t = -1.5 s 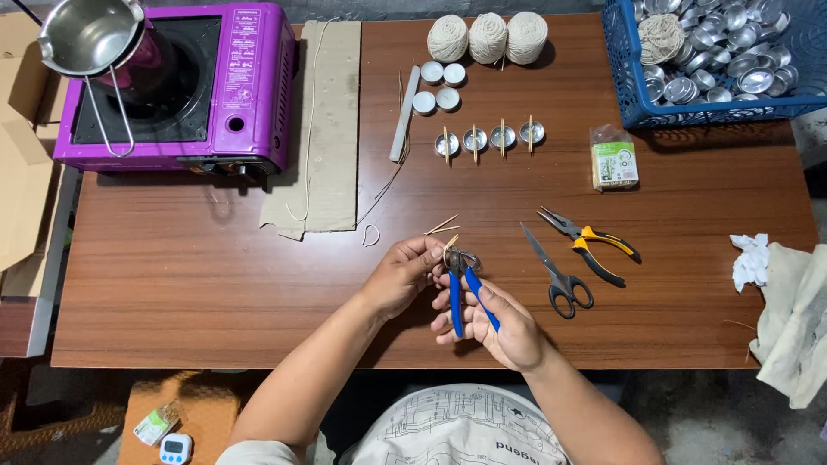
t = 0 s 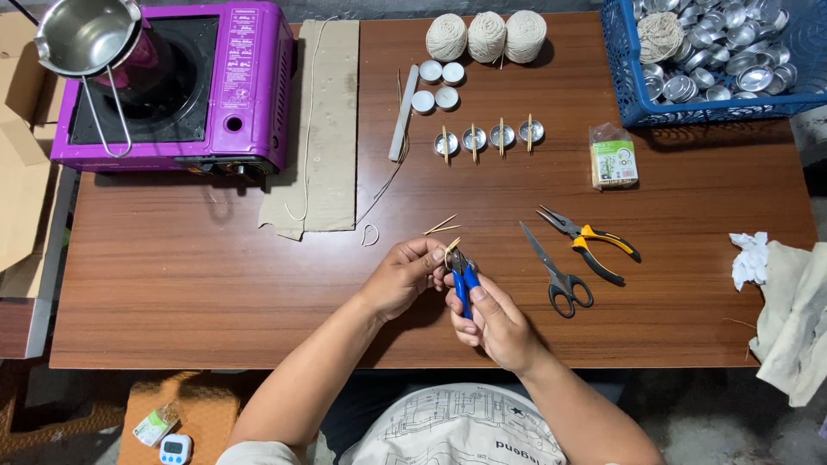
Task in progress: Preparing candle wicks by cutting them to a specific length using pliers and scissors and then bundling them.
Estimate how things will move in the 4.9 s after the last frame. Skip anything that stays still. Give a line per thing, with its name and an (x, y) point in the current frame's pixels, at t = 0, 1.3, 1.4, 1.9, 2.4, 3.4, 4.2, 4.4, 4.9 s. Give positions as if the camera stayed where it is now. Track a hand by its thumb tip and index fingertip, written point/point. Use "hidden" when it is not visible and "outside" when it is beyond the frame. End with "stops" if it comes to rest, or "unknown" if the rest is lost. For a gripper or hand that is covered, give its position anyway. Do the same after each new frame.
blue-handled cutting pliers: (464, 280) (467, 279) (469, 277) (543, 275) (672, 230) (651, 240) stops
wooden toothpick wick holder: (450, 247) (447, 245) (448, 242) (440, 241) (439, 240) (425, 228) (446, 260) (453, 268) (459, 271)
short piece of wick string: (447, 260) (445, 258) (445, 255) (439, 252) (439, 250) (424, 241) (444, 273) (450, 280) (452, 286)
dark metal ring: (470, 264) (470, 264) (470, 264) (470, 264) (470, 264) (460, 265) (550, 230) stops
left hand: (445, 249)/(451, 255) (443, 247)/(447, 254) (443, 247)/(447, 253) (436, 243)/(441, 249) (435, 242)/(440, 249) (421, 232)/(429, 239) (442, 261)/(447, 269) (448, 269)/(450, 276) (450, 273)/(451, 283)
right hand: (472, 288)/(447, 279) (485, 279)/(453, 286) (486, 278)/(453, 286) (548, 312)/(510, 258) (637, 227)/(653, 219) (482, 271)/(480, 274) (479, 272)/(470, 250) (452, 280)/(446, 261) (457, 276)/(455, 270)

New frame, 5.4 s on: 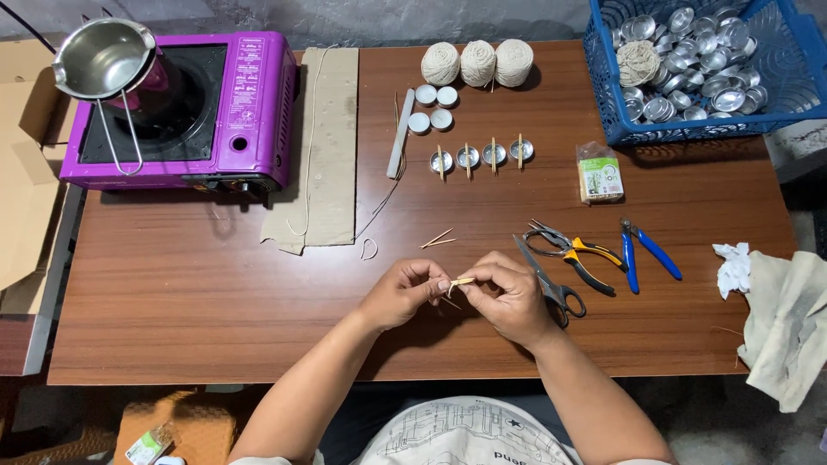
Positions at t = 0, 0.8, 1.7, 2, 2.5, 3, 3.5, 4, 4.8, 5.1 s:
wooden toothpick wick holder: (461, 282) (451, 264) (455, 268) (456, 269) (453, 271) (459, 279) (459, 280) (459, 279) stops
short piece of wick string: (451, 292) (442, 256) (449, 265) (450, 266) (454, 267) (454, 280) (455, 283) (456, 283) hidden hidden
left hand: (451, 284)/(449, 290) (439, 265)/(441, 264) (446, 272)/(449, 271) (446, 270)/(448, 275) (447, 272)/(447, 280) (448, 278)/(450, 283) (448, 276)/(446, 284) (450, 276)/(450, 281) (448, 273)/(450, 279) (454, 272)/(459, 280)
right hand: (461, 284)/(460, 282) (478, 266)/(472, 254) (468, 265)/(463, 266) (457, 272)/(455, 264) (462, 272)/(460, 272) (460, 282)/(460, 277) (464, 284)/(459, 276) (464, 284)/(459, 276) (459, 276)/(456, 286) (451, 278)/(451, 294)

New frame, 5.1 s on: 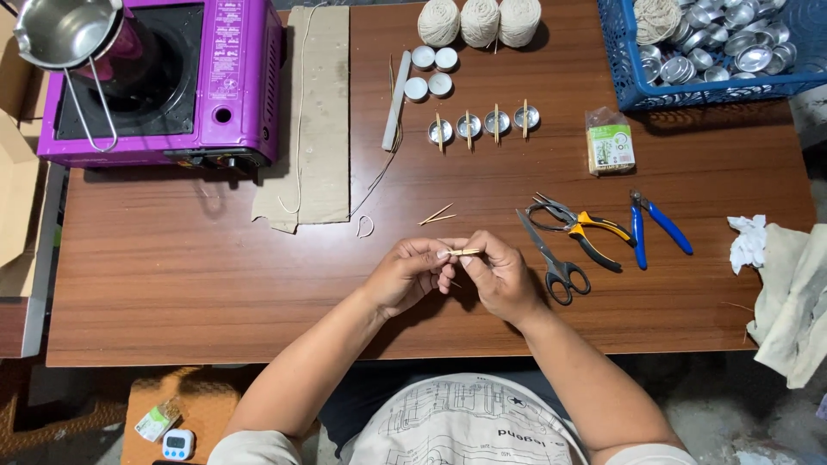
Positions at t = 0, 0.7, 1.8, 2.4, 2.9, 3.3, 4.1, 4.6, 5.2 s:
black-handled scissors: (550, 261) (550, 261) (548, 278) (533, 280) (478, 293) (466, 287) (460, 288) (464, 287) (532, 272)
wooden toothpick wick holder: (463, 252) (464, 254) (434, 229) stops
left hand: (453, 250)/(459, 258) (450, 251)/(457, 256) (427, 236)/(432, 241) (424, 234)/(430, 240) (425, 233)/(429, 242) (426, 234)/(430, 240) (427, 234)/(430, 242) (426, 234)/(430, 241) (427, 228)/(433, 235)
right hand: (449, 256)/(450, 273) (449, 258)/(455, 272) (560, 309)/(575, 271) (546, 310)/(529, 275) (507, 330)/(467, 318) (489, 319)/(454, 313) (470, 311)/(449, 307) (469, 307)/(454, 305) (538, 299)/(547, 277)

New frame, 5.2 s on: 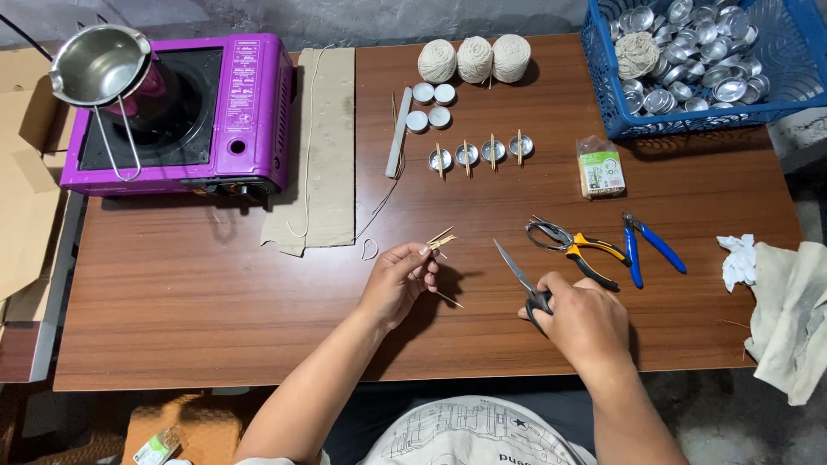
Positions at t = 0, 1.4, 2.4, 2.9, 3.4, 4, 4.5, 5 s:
black-handled scissors: (530, 289) (513, 283) stops
wooden toothpick wick holder: (438, 244) (444, 247) (460, 267) (460, 268) (448, 253) stops
aluminium tealight cup: hidden hidden hidden hidden hidden (645, 46) (656, 63) (653, 75)
left hand: (428, 248)/(434, 255) (432, 252)/(437, 256) (465, 283)/(469, 282) (462, 278)/(466, 279) (451, 270)/(454, 276) stops
right hand: (536, 316)/(544, 295) (514, 270)/(508, 261) (462, 262)/(457, 262) (463, 255)/(457, 252) (632, 84)/(644, 65) (624, 60)/(653, 37) (658, 65)/(649, 44) (645, 87)/(640, 69)

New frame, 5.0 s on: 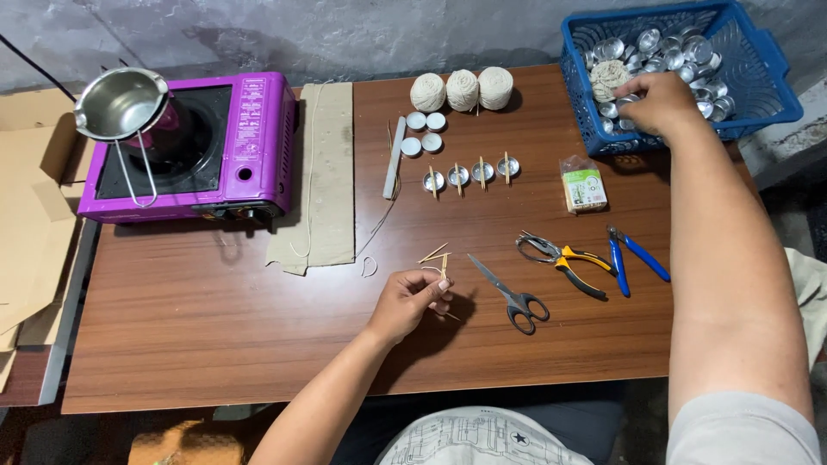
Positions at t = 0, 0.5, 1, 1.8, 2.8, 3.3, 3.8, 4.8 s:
wooden toothpick wick holder: (445, 267) (445, 267) (445, 266) (433, 260) (549, 143) (534, 164) stops
aluminium tealight cup: (627, 101) (554, 124) (534, 164) stops
left hand: (448, 284)/(450, 290) (450, 283)/(453, 285) (451, 283)/(454, 286) (440, 273)/(446, 275) (438, 280)/(443, 271) (440, 280)/(444, 273) (439, 288)/(445, 279) (407, 308)/(444, 285)
right hand: (621, 111)/(615, 96) (558, 131)/(557, 125) (541, 175)/(539, 170) (475, 247)/(482, 253) (549, 167)/(545, 170) (538, 186)/(532, 188) (537, 178)/(530, 181) (535, 174)/(533, 178)

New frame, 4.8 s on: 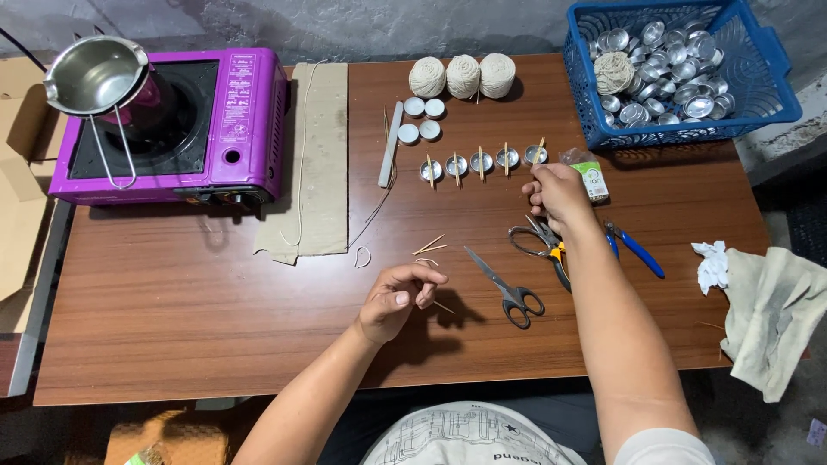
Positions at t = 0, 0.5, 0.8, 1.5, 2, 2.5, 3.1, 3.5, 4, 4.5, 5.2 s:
short piece of wick string: (426, 261) (426, 261) (426, 261) (426, 261) (426, 261) (426, 261) (426, 261) (417, 256) (435, 233) (434, 236) (424, 243)
pair of loose toothpicks: (430, 244) (430, 244) (430, 244) (430, 244) (430, 244) (430, 244) (433, 251) (435, 255) (437, 260) (431, 261) (431, 257)
left hand: (405, 301)/(443, 278) (405, 301)/(443, 278) (408, 301)/(444, 278) (409, 300)/(446, 278) (409, 300)/(444, 276) (370, 251)/(376, 267) (374, 248)/(382, 260) (380, 245)/(388, 256) (430, 263)/(426, 250) (439, 264)/(444, 265) (434, 265)/(440, 264)
right hand: (536, 166)/(533, 171) (535, 167)/(555, 151) (530, 175)/(550, 130) (530, 171)/(544, 130) (530, 173)/(544, 132) (505, 196)/(499, 182) (429, 263)/(437, 260) (433, 260)/(440, 254) (434, 244)/(429, 245) (434, 244)/(428, 249) (435, 246)/(433, 231)

